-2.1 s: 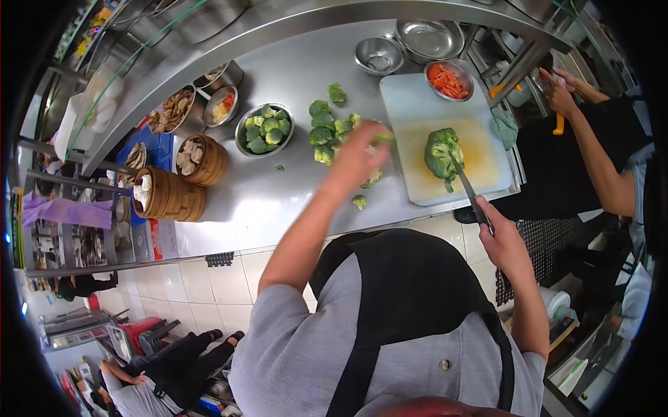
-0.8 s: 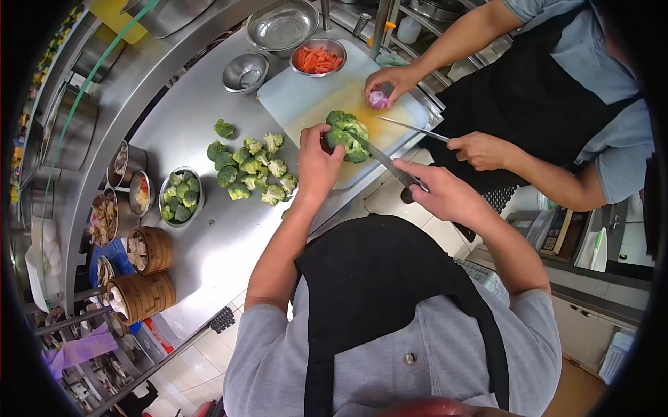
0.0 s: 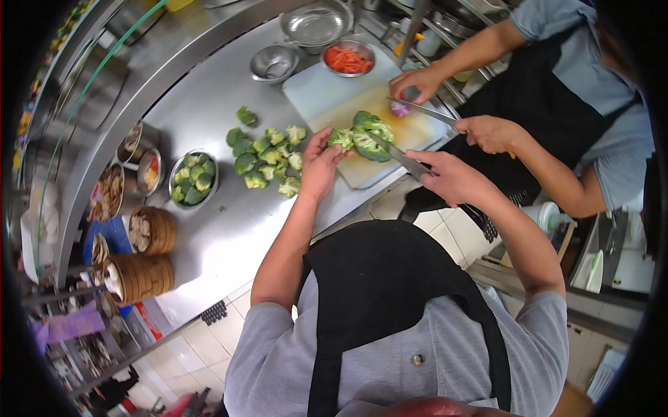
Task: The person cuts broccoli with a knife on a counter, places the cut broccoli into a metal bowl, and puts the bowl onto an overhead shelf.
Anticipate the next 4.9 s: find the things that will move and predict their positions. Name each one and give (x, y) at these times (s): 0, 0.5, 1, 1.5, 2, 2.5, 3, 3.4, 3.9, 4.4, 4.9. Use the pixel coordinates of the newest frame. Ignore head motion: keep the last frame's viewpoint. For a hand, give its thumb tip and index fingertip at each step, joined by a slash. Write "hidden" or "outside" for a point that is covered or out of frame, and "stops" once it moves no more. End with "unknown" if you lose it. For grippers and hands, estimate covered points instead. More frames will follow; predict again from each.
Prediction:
black-handled chef's knife: (409, 165) (408, 171) (415, 175) (411, 171) (394, 158) (407, 180) (408, 177) (402, 172) (380, 179) (361, 162) (406, 174)
broccoli floret: hidden hidden hidden hidden hidden hidden hidden (334, 132) (339, 154) (341, 152) hidden
left hand: (337, 144)/(334, 128) (340, 147)/(339, 120) (363, 145)/(358, 124) (372, 146)/(363, 125) (371, 145)/(360, 130) (374, 147)/(360, 131) (359, 145)/(350, 130) (329, 142)/(323, 124) (335, 156)/(330, 149) (333, 154)/(329, 147) (272, 133)/(265, 117)
right hand: (429, 180)/(407, 156) (426, 195)/(408, 168) (433, 209)/(422, 175) (424, 197)/(415, 165) (403, 181)/(394, 150) (418, 200)/(408, 168) (417, 193)/(403, 167) (413, 190)/(403, 162) (395, 198)/(380, 170) (373, 177)/(356, 152) (419, 196)/(408, 165)

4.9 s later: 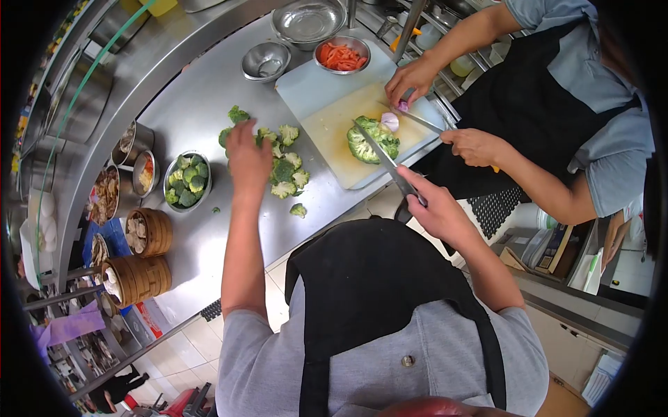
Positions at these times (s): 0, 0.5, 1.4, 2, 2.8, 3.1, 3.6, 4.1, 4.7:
black-handled chef's knife: (399, 177) (418, 178) (397, 167) (395, 170) (410, 181) (403, 181) (408, 173) (399, 166) (393, 175)
broccoli head: (372, 141) (365, 131) (366, 129) (357, 132) (365, 129) (359, 127) (369, 127) (362, 134) (360, 147)
broccoli floret: hidden hidden (345, 124) (174, 178) hidden hidden hidden hidden hidden
left hand: (263, 135)/(255, 118) (352, 130)/(346, 112) (349, 132)/(343, 114) (185, 190)/(177, 177) (355, 144)/(345, 123) (356, 152)/(341, 122) (367, 158)/(364, 128) (364, 160)/(350, 143) (348, 148)/(345, 125)
right hand: (412, 201)/(401, 168) (429, 199)/(423, 165) (401, 182)/(392, 152) (402, 185)/(392, 153) (422, 206)/(412, 174) (417, 203)/(405, 172) (421, 194)/(406, 165) (413, 181)/(390, 154) (419, 205)/(399, 174)

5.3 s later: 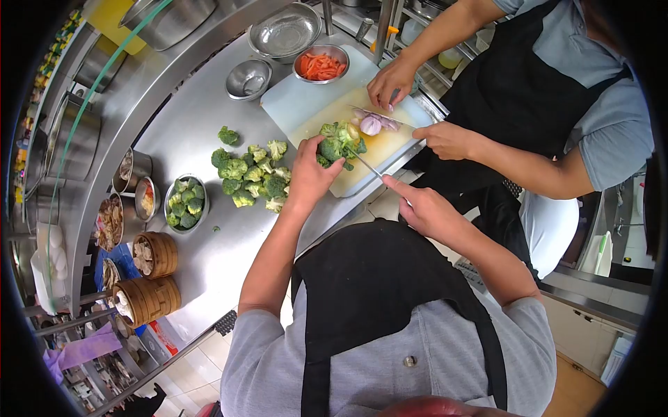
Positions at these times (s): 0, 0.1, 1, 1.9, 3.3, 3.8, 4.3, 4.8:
black-handled chef's knife: (385, 181) (382, 181) (367, 165) (366, 166) (394, 190) (380, 178) (367, 172) (359, 168)
broccoli head: (340, 144) (340, 143) (334, 147) (334, 147) (336, 137) (334, 134) (326, 133) (324, 135)
left hand: (341, 161)/(323, 138) (340, 162)/(325, 140) (164, 204)/(150, 193) (167, 203)/(161, 193) (334, 157)/(317, 125) (331, 150)/(313, 125) (321, 148)/(303, 126) (319, 150)/(303, 129)
right hand: (404, 205)/(386, 176) (400, 201)/(382, 174) (383, 181)/(366, 158) (384, 186)/(367, 160) (415, 215)/(399, 187) (397, 202)/(380, 176) (380, 185)/(361, 162) (378, 191)/(358, 168)

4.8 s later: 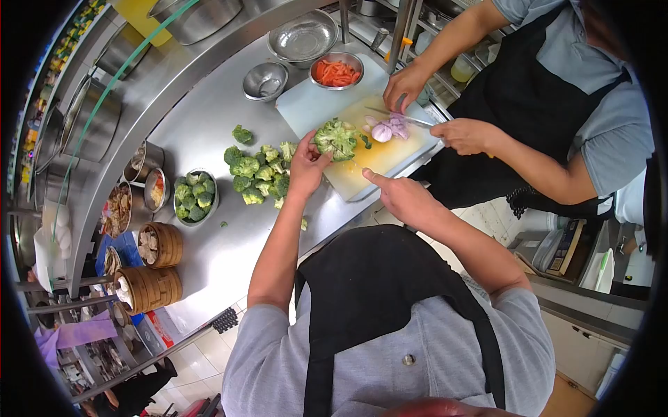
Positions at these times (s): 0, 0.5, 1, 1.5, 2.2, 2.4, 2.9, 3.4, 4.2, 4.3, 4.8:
black-handled chef's knife: (367, 172) (364, 168) (374, 176) (378, 178) (385, 176) (387, 176) (394, 174) (387, 175) (388, 179) (391, 181) (400, 184)
broccoli head: (336, 139) (336, 138) (336, 138) (336, 138) (347, 137) (350, 135) (348, 135) (348, 137) (348, 137) (348, 137) (355, 137)
broccoli floret: hidden (312, 146) (183, 214) hidden hidden hidden hidden hidden hidden hidden hidden
left hand: (330, 154)/(315, 132) (319, 150)/(305, 130) (192, 213)/(180, 207) (274, 167)/(265, 152) (343, 152)/(331, 135) (346, 150)/(335, 133) (342, 149)/(333, 138) (300, 167)/(289, 152) (257, 167)/(246, 151) (316, 148)/(309, 125) (355, 149)/(337, 132)
right hand: (385, 196)/(367, 172) (383, 194)/(365, 167) (388, 193)/(370, 168) (394, 201)/(378, 174) (399, 200)/(386, 171) (400, 197)/(387, 168) (397, 180)/(379, 158) (399, 186)/(381, 164) (400, 196)/(383, 170) (399, 198)/(383, 172) (412, 205)/(398, 178)

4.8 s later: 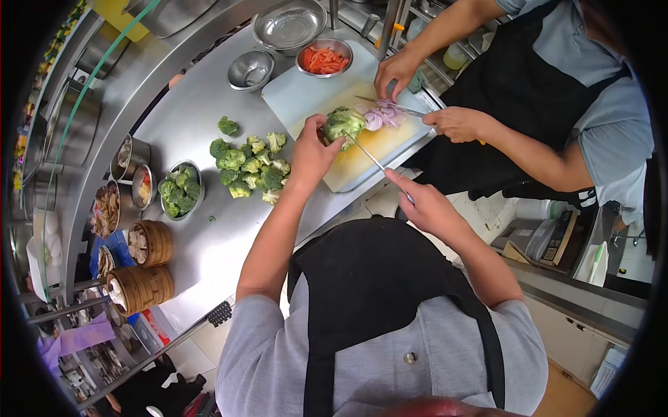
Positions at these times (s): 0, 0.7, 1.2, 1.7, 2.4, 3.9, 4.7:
black-handled chef's knife: (390, 175) (374, 157) (371, 146) (365, 146) (399, 168) (401, 193) (382, 171)
broccoli head: (343, 126) (342, 124) (351, 130) (351, 130) (353, 125) (355, 144) (347, 141)
broccoli floret: hidden hidden (287, 140) (170, 212) hidden hidden hidden
left hand: (344, 139)/(325, 122) (339, 138)/(323, 125) (291, 145)/(282, 135) (174, 214)/(159, 209) (346, 130)/(341, 114) (346, 149)/(340, 131) (310, 143)/(315, 129)
right hand: (403, 197)/(389, 169) (373, 161)/(359, 138) (378, 156)/(357, 131) (377, 159)/(360, 135) (411, 195)/(401, 164) (409, 192)/(392, 167) (386, 176)/(373, 151)

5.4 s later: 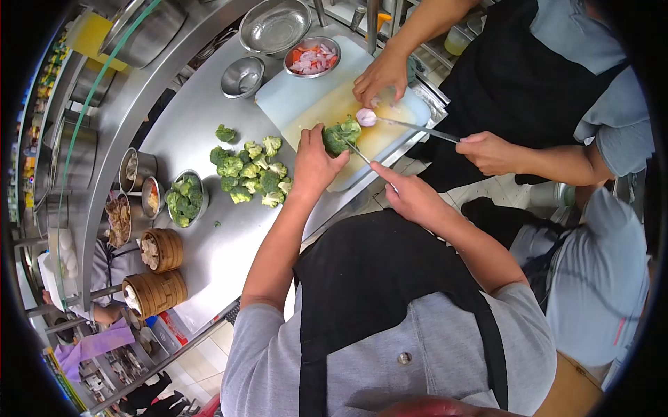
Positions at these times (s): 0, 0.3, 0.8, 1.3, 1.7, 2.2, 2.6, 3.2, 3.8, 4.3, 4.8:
black-handled chef's knife: (377, 170) (373, 166) (354, 154) (362, 154) (361, 152) (350, 146) (370, 164) (330, 146) (332, 149) (332, 149) (332, 140)
broccoli head: (340, 137) (336, 134) (336, 127) (336, 133) (343, 136) (338, 133) (341, 126) (341, 126) (334, 114) outside hidden
large broccoli chunk: hidden hidden hidden hidden hidden hidden (329, 142) (270, 154) (299, 176) (279, 190) (294, 169)
broccoli floret: hidden hidden (317, 141) (285, 157) hidden hidden hidden hidden hidden hidden hidden
left hand: (346, 154)/(320, 124) (343, 148)/(317, 125) (329, 138)/(316, 126) (288, 161)/(281, 153) (344, 156)/(328, 125) (341, 153)/(321, 127) (338, 154)/(318, 128) (269, 163)/(268, 146) (294, 179)/(298, 161) (272, 196)/(274, 172) (296, 173)/(282, 162)
right hand: (390, 191)/(375, 164) (388, 191)/(373, 163) (362, 161)/(348, 133) (371, 166)/(356, 138) (374, 172)/(361, 144) (364, 166)/(350, 140) (383, 184)/(382, 170) (338, 158)/(336, 147) (334, 118)/(326, 103) outside (349, 155)/(346, 145)

